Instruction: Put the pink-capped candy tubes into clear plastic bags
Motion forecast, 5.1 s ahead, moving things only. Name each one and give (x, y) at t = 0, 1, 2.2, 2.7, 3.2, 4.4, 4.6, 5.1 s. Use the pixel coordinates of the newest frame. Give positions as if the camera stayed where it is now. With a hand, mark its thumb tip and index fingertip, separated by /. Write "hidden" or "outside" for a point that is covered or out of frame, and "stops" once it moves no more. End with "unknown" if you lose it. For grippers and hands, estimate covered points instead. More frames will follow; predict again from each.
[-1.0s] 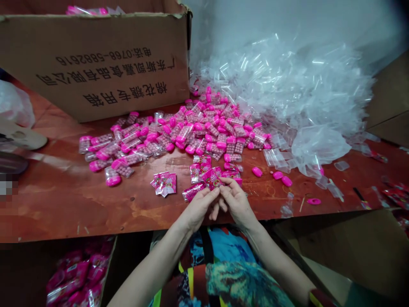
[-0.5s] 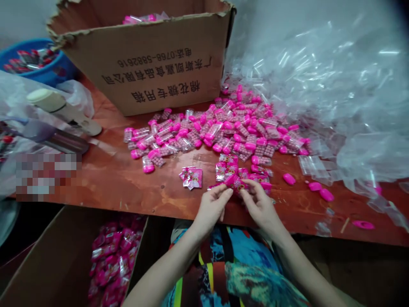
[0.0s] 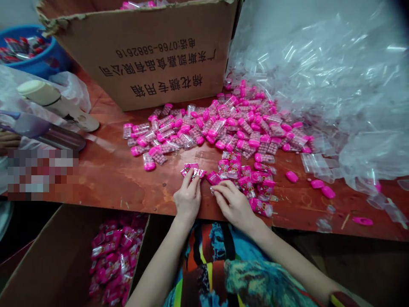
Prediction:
pink printed plastic sleeve: (193, 171) (218, 171) (238, 168) (231, 159) (237, 165) (236, 176) (233, 175) (259, 178)
pink-capped candy tube: (265, 159) (265, 159) (265, 159) (267, 155) (272, 160) (246, 180) (243, 178) (260, 177)
left hand: (200, 181)/(202, 174) (220, 175)/(217, 184) (246, 174)/(237, 184) (237, 164)/(226, 175) (237, 162)/(229, 171) (248, 182)/(247, 203) (245, 181)/(246, 202) (220, 183)/(224, 191)
right hand: (216, 192)/(210, 186) (241, 172)/(240, 160) (244, 173)/(241, 163) (266, 153)/(262, 151) (273, 163)/(272, 162) (250, 186)/(245, 167) (247, 187)/(241, 170) (253, 181)/(257, 165)

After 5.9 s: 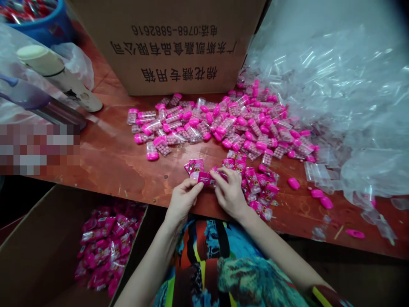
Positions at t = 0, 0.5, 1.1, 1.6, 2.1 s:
pink printed plastic sleeve: (203, 177) (224, 175) (234, 182) (236, 178) (236, 180)
left hand: (206, 183)/(204, 188) (224, 186)/(232, 181) (235, 183)/(233, 177) (235, 184)/(232, 186) (239, 185)/(233, 188)
right hand: (218, 184)/(210, 173) (240, 180)/(236, 172) (243, 193)/(237, 177) (243, 184)/(248, 168) (238, 188)/(235, 192)

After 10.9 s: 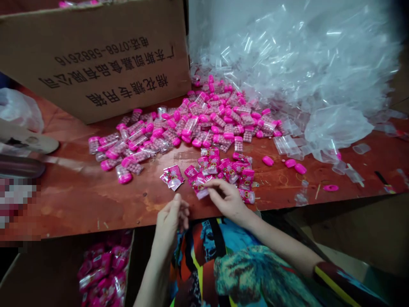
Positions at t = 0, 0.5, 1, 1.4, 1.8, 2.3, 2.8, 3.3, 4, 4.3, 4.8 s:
pink printed plastic sleeve: (201, 188) (205, 174) (207, 174) (208, 174) (201, 164) (199, 166) (196, 170) (196, 172) (206, 173) (209, 172) (204, 171)
pink-capped candy tube: (238, 144) (238, 144) (238, 144) (238, 144) (240, 141) (224, 162) (226, 171) (223, 176) (218, 180) (219, 180) (215, 178)
left hand: (181, 194)/(190, 206) (209, 181)/(204, 191) (206, 173)/(203, 183) (205, 168)/(201, 183) (200, 163)/(199, 171) (206, 164)/(205, 178) (202, 166)/(198, 180) (202, 166)/(201, 178) (213, 172)/(213, 187) (218, 174)/(214, 187) (213, 174)/(212, 188)
right hand: (209, 190)/(203, 187) (210, 179)/(211, 166) (213, 174)/(214, 163) (233, 162)/(227, 158) (239, 140)/(241, 134) (216, 169)/(220, 156) (222, 170)/(222, 165) (220, 177)/(219, 169) (216, 181)/(215, 168) (214, 188)/(214, 166) (215, 183)/(211, 168)

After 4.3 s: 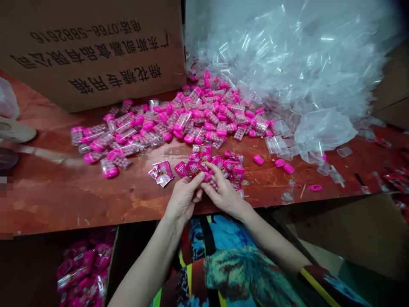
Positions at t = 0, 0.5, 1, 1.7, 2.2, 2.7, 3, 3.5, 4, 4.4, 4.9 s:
pink printed plastic sleeve: (199, 170) (194, 169) (193, 167) (212, 156) (209, 181) (229, 207) (226, 207) (204, 191) (217, 168) hidden hidden
pink-capped candy tube: (209, 178) (205, 176) (206, 174) (222, 166) (219, 187) (235, 212) (231, 211) (211, 199) (220, 171) hidden hidden
left hand: (208, 172)/(203, 185) (203, 172)/(201, 186) (204, 168)/(200, 188) (217, 157)/(219, 172) (219, 178)/(213, 193) (238, 207)/(230, 218) (236, 213)/(233, 222) (212, 195)/(212, 205) (181, 191)/(183, 191) (167, 180)/(170, 171) (167, 183)/(170, 176)
right hand: (203, 186)/(204, 164) (204, 181)/(202, 166) (204, 184)/(201, 166) (218, 176)/(215, 160) (218, 196)/(210, 175) unknown

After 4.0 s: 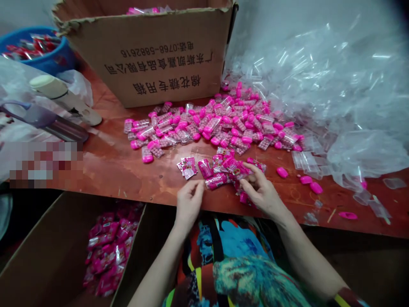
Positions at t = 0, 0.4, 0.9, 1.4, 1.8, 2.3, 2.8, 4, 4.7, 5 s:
pink printed plastic sleeve: (189, 167) (189, 165) (188, 165) (202, 167) (208, 163) (204, 163) (199, 169) stops
pink-capped candy tube: hidden hidden hidden hidden hidden (261, 135) (243, 159) (216, 178) (214, 180) (212, 179)
left hand: (204, 182)/(206, 183) (191, 172)/(194, 165) (191, 174)/(194, 169) (209, 174)/(207, 176) (216, 166)/(210, 177) (208, 167)/(197, 176) (205, 166)/(199, 171) (200, 165)/(193, 175) (199, 166)/(194, 175) (200, 166)/(199, 177)
right hand: (239, 183)/(240, 166) (210, 190)/(204, 179) (202, 181)/(197, 173) (212, 173)/(208, 159) (217, 167)/(208, 156) (256, 136)/(246, 128) (233, 159)/(232, 151) (215, 186)/(215, 167) (213, 186)/(214, 170) (212, 187)/(212, 172)

